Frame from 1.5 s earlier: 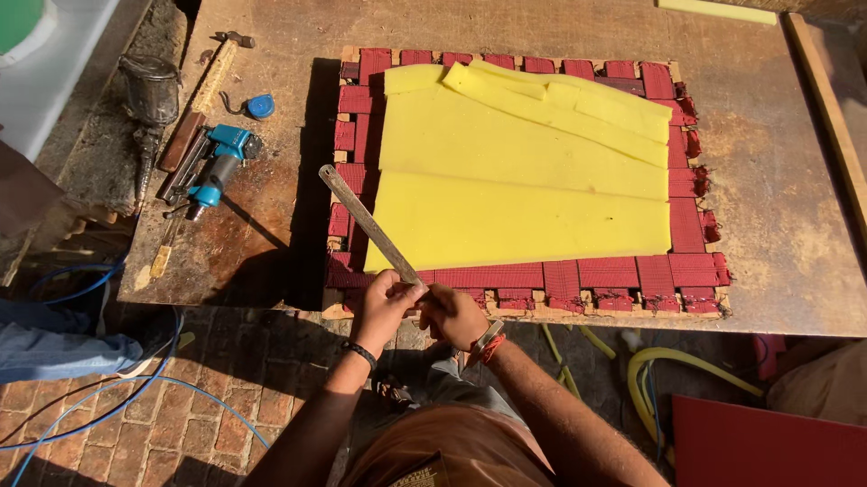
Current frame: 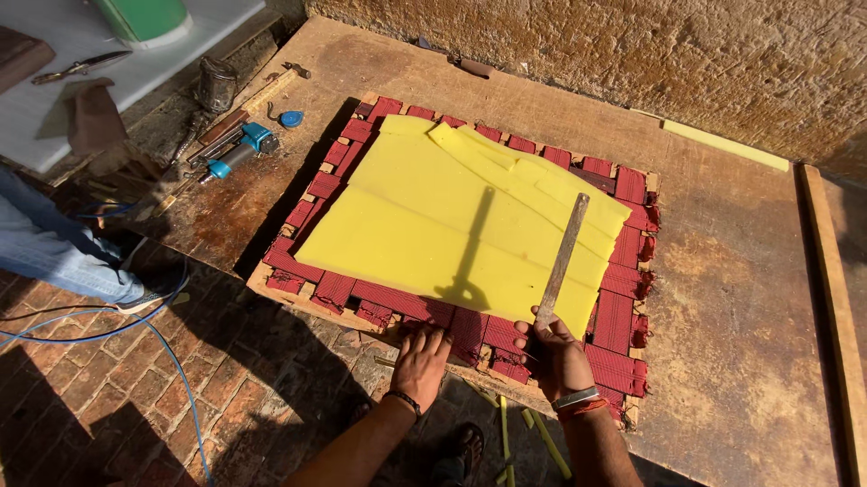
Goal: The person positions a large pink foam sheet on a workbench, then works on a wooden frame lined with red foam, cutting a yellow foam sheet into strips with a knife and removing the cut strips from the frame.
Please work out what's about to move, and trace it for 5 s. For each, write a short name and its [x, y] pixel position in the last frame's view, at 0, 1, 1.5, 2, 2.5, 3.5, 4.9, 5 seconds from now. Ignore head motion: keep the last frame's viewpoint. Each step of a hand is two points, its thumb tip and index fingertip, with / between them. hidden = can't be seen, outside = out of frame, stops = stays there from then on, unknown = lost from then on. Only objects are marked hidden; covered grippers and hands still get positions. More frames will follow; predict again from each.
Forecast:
long metal blade: [564, 257] [429, 276] [304, 239] [331, 249] [454, 305] [501, 276] stops
long tapered yellow foam strip: hidden hidden hidden [369, 288] [388, 303] [386, 306] [345, 362] [331, 355]
left hand: [431, 364]/[447, 332] [417, 334]/[415, 321] [351, 295]/[324, 263] [344, 296]/[318, 263] [340, 296]/[314, 262] [338, 320]/[330, 296] [295, 373]/[308, 343] [304, 380]/[317, 342]
right hand: [544, 326]/[536, 313] [495, 350]/[497, 344] [388, 283]/[386, 268] [412, 298]/[389, 275] [522, 347]/[494, 327] outside [521, 379]/[537, 335] [523, 369]/[534, 328]

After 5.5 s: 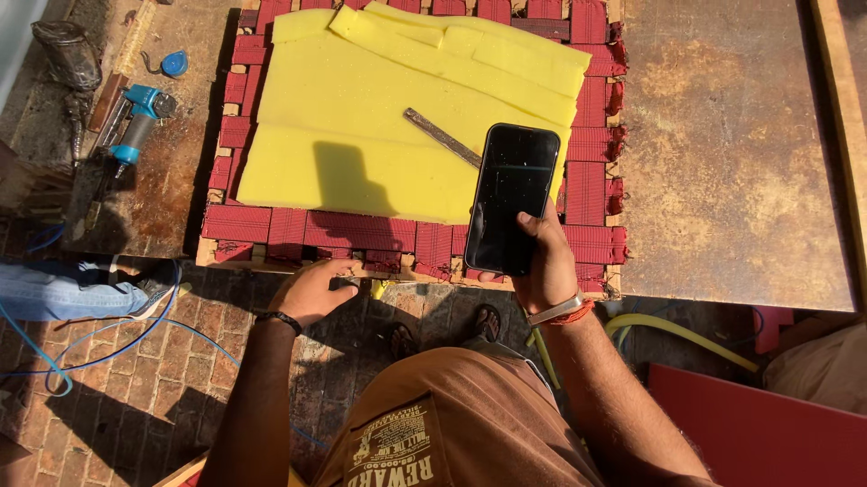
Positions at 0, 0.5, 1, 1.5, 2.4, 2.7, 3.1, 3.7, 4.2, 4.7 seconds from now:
long metal blade: [454, 143] [454, 143] [454, 143] [454, 143] [454, 143] [454, 143] [454, 143] [524, 110] [602, 14] [576, 15]
black smartphone: [512, 200] [499, 198] [494, 211] [492, 239] hidden hidden hidden hidden hidden hidden
left hand: [354, 291]/[352, 262] [352, 296]/[345, 270] [352, 292]/[348, 266] [362, 281]/[352, 264] [375, 282]/[380, 256] [381, 279]/[389, 255] [405, 279]/[412, 257] [457, 210]/[457, 194] [517, 196]/[502, 176] [524, 185]/[513, 160]
right hand: [523, 218]/[515, 179] [544, 179]/[477, 168] [541, 193]/[473, 179] [539, 221]/[469, 203] [517, 417]/[515, 419] [510, 395]/[519, 431] [515, 338]/[528, 324] [528, 203]/[532, 200] [559, 134]/[576, 106] [567, 110]/[578, 96]

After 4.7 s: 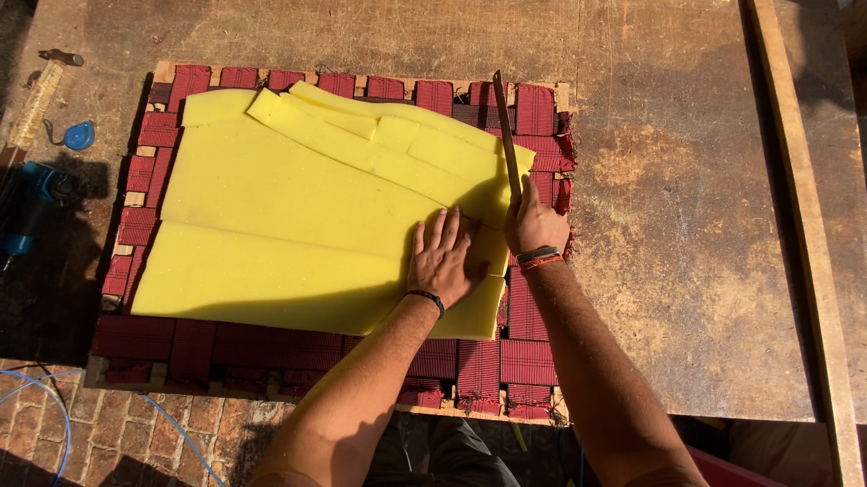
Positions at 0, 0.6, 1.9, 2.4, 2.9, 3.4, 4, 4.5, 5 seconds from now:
long metal blade: [507, 135] [506, 192] [706, 327] [528, 206] [493, 111] [573, 98] [546, 175] [542, 292] [628, 299]
small pointed yellow foam scrap: hidden hidden [518, 263] [516, 261] [545, 200] [560, 201] [590, 211] stops
left hand: [475, 267]/[464, 237] [471, 274]/[477, 219] [476, 258]/[470, 214] [475, 260]/[468, 214] [473, 265]/[467, 222] [473, 267]/[467, 224] [465, 271]/[469, 223] stops
right hand: [517, 191]/[529, 176] [500, 256]/[517, 223] [619, 346]/[620, 342] [538, 259]/[541, 253] [511, 163]/[517, 159] [562, 181]/[575, 176] [533, 254]/[525, 260] [543, 352]/[535, 348] [616, 287]/[607, 289]

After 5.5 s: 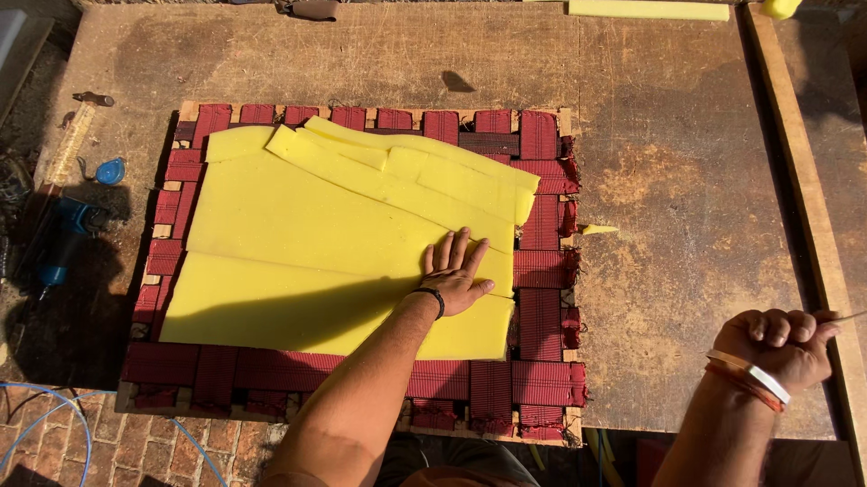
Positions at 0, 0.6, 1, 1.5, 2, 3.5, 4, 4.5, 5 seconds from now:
long metal blade: [847, 318] [557, 275] [538, 250] [557, 252] [548, 210] [517, 233] [370, 234] [219, 274] [239, 309]
left hand: [490, 284]/[484, 241] [489, 282]/[482, 239] [486, 282]/[481, 238] [467, 284]/[483, 241] [485, 285]/[478, 241] [401, 332]/[396, 291] [211, 283]/[202, 269] [230, 301]/[232, 302] [234, 304]/[243, 304]
right hand: [805, 312]/[805, 301] [585, 340]/[580, 334] [554, 285]/[546, 284] [584, 301]/[564, 300] [565, 271]/[559, 277] [513, 311]/[504, 311] [368, 314]/[374, 300] [224, 349]/[238, 309] [236, 382]/[247, 341]

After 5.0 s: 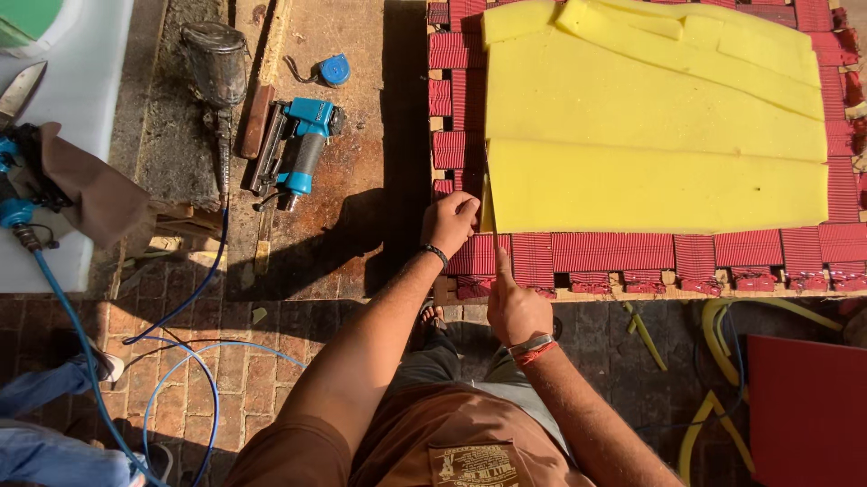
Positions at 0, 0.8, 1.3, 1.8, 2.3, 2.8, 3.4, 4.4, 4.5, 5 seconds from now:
long metal blade: [490, 203] [535, 296] [715, 293] outside [744, 171] [762, 177] [628, 246] [831, 93] [816, 77] [791, 79]
wooden frame with red webbing: [650, 135] [650, 135] [650, 135] [650, 135] [647, 161] [624, 162] [664, 168] [660, 155] stops
large yellow foam sheet: [653, 119] [653, 119] [653, 119] [653, 119] [656, 137] [639, 136] [692, 143] [684, 146] stops
short yellow foam strip: [486, 210] [477, 211] [458, 211] [742, 339] hidden hidden hidden hidden hidden hidden
left hand: [477, 201]/[478, 203] [468, 207]/[465, 210] [454, 215]/[450, 214] [699, 337]/[684, 299] [590, 326]/[615, 270] [557, 295]/[581, 271] [532, 190]/[537, 165] [705, 165]/[717, 131] [689, 156]/[695, 137] [684, 160]/[717, 134]
right hand: [495, 274]/[503, 233] [564, 398]/[577, 352] [673, 371]/[677, 367] [816, 290]/[811, 283] [801, 225]/[793, 215] [803, 236]/[796, 237] [613, 318]/[603, 331] [787, 172]/[816, 145] [780, 149]/[807, 120] [756, 154]/[780, 124]

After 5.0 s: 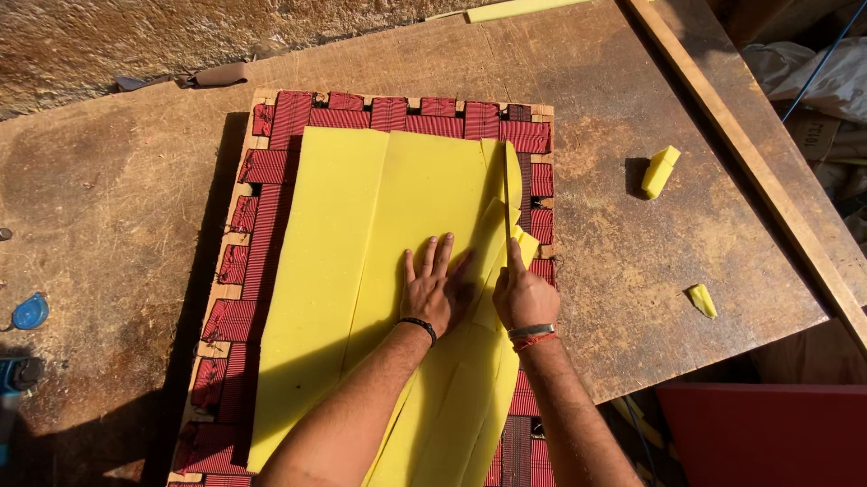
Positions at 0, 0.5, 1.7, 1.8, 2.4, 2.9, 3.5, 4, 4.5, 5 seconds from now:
long metal blade: [507, 189] [508, 207] [497, 272] [499, 285] [489, 335] [488, 366] [495, 471] [594, 438] [452, 257] [465, 259]
long thick yellow foam strip: [523, 264] [523, 264] [523, 264] [523, 264] [523, 264] [523, 264] [523, 264] [523, 264] [516, 302] [511, 293]
left hand: [440, 286]/[463, 253] [460, 289]/[477, 246] [488, 242]/[491, 209] [488, 243]/[491, 209] [489, 240]/[492, 206] [471, 342]/[473, 297] [474, 351]/[473, 307] [482, 367]/[477, 306] [459, 374]/[453, 294] [462, 371]/[456, 291]
right hand: [505, 263]/[516, 230] [507, 283]/[516, 252] [498, 353]/[508, 318] [497, 362]/[508, 325] [488, 401]/[499, 365] [483, 432]/[496, 396] outside outside [480, 318]/[493, 318] [502, 336]/[508, 334]

